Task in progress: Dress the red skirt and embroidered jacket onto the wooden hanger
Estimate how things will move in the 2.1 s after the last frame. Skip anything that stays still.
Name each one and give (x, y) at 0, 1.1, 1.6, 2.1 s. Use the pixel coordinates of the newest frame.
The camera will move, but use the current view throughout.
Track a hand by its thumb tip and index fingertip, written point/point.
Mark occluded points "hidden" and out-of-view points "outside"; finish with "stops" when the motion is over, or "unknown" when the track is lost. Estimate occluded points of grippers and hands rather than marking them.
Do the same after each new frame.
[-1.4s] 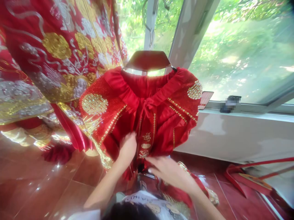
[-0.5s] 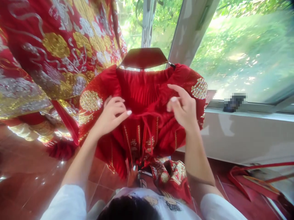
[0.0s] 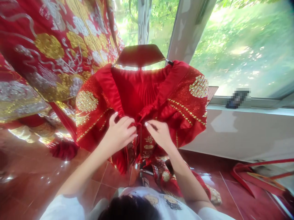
red skirt with gold embroidery: (142, 113) (137, 117) (138, 119) (144, 129)
left hand: (135, 131)/(134, 130) (122, 103)/(107, 85) (69, 82)/(81, 80) (97, 103)/(101, 107)
right hand: (144, 123)/(142, 127) (188, 111)/(186, 109) (213, 71)/(200, 69) (188, 102)/(185, 102)

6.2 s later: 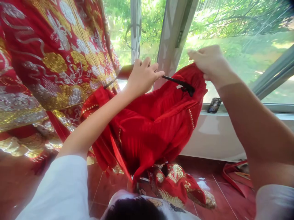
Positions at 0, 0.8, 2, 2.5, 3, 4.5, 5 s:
red skirt with gold embroidery: hidden (143, 130) hidden (140, 130) (140, 130) (141, 130) (134, 125)

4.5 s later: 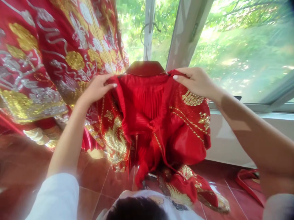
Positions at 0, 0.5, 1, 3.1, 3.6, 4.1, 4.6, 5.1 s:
red skirt with gold embroidery: (152, 125) (145, 120) (152, 123) (147, 121) (149, 119) (154, 117) (151, 119) (152, 118)
dark wooden hanger: (146, 68) (146, 68) (143, 69) (147, 67) (136, 66) (141, 66) (137, 68) (137, 67)
left hand: (115, 85)/(117, 82) (111, 64)/(103, 77) (102, 89)/(97, 89) unknown
right hand: (173, 77)/(168, 80) (164, 75)/(172, 87) (160, 67)/(158, 64) (178, 80)/(175, 73) (193, 76)/(184, 78) (192, 86)/(187, 83) (229, 85)/(231, 95) (213, 101)/(210, 105)

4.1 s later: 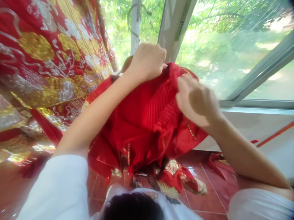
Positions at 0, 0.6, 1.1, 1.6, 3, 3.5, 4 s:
red skirt with gold embroidery: (145, 119) (141, 122) (142, 120) (144, 122) (135, 123) (136, 117) (136, 117)
dark wooden hanger: (129, 64) (125, 65) (124, 64) (138, 66) stops
left hand: (167, 65)/(159, 66) (164, 67)/(155, 70) (161, 69)/(153, 71) (121, 75)/(108, 64) (105, 129)/(102, 141) (126, 136)/(122, 145) (139, 142)/(137, 144)
right hand: (182, 87)/(177, 84) (214, 87)/(214, 96) (199, 102)/(195, 105) (195, 84)/(190, 84) (176, 125)/(177, 138) (152, 123)/(153, 134) (160, 134)/(164, 147)

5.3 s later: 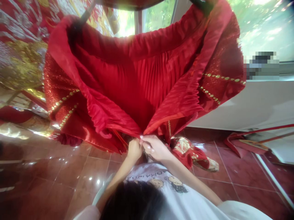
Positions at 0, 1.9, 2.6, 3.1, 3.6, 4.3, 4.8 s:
red skirt with gold embroidery: (142, 95) (140, 89) (138, 96) (136, 98) (140, 103) (156, 88) (156, 93)
right hand: (140, 136)/(142, 143) (127, 103)/(124, 96) (144, 132)/(148, 138) (194, 45)/(198, 32) (199, 47)/(215, 15) outside outside

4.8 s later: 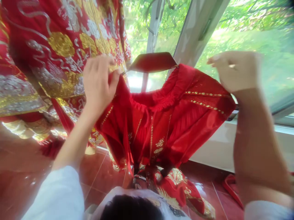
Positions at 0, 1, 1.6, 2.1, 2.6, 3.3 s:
red skirt with gold embroidery: (154, 119) (152, 118) (151, 117) (152, 116) (152, 116) (148, 116)
left hand: (119, 75)/(116, 69) (146, 141)/(148, 144) (142, 125)/(136, 125) (130, 130)/(124, 129) unknown
right hand: (215, 59)/(207, 68) (142, 133)/(141, 133) (142, 134)/(141, 137) (140, 135)/(139, 137) (134, 139)/(131, 141) (173, 111)/(170, 106)

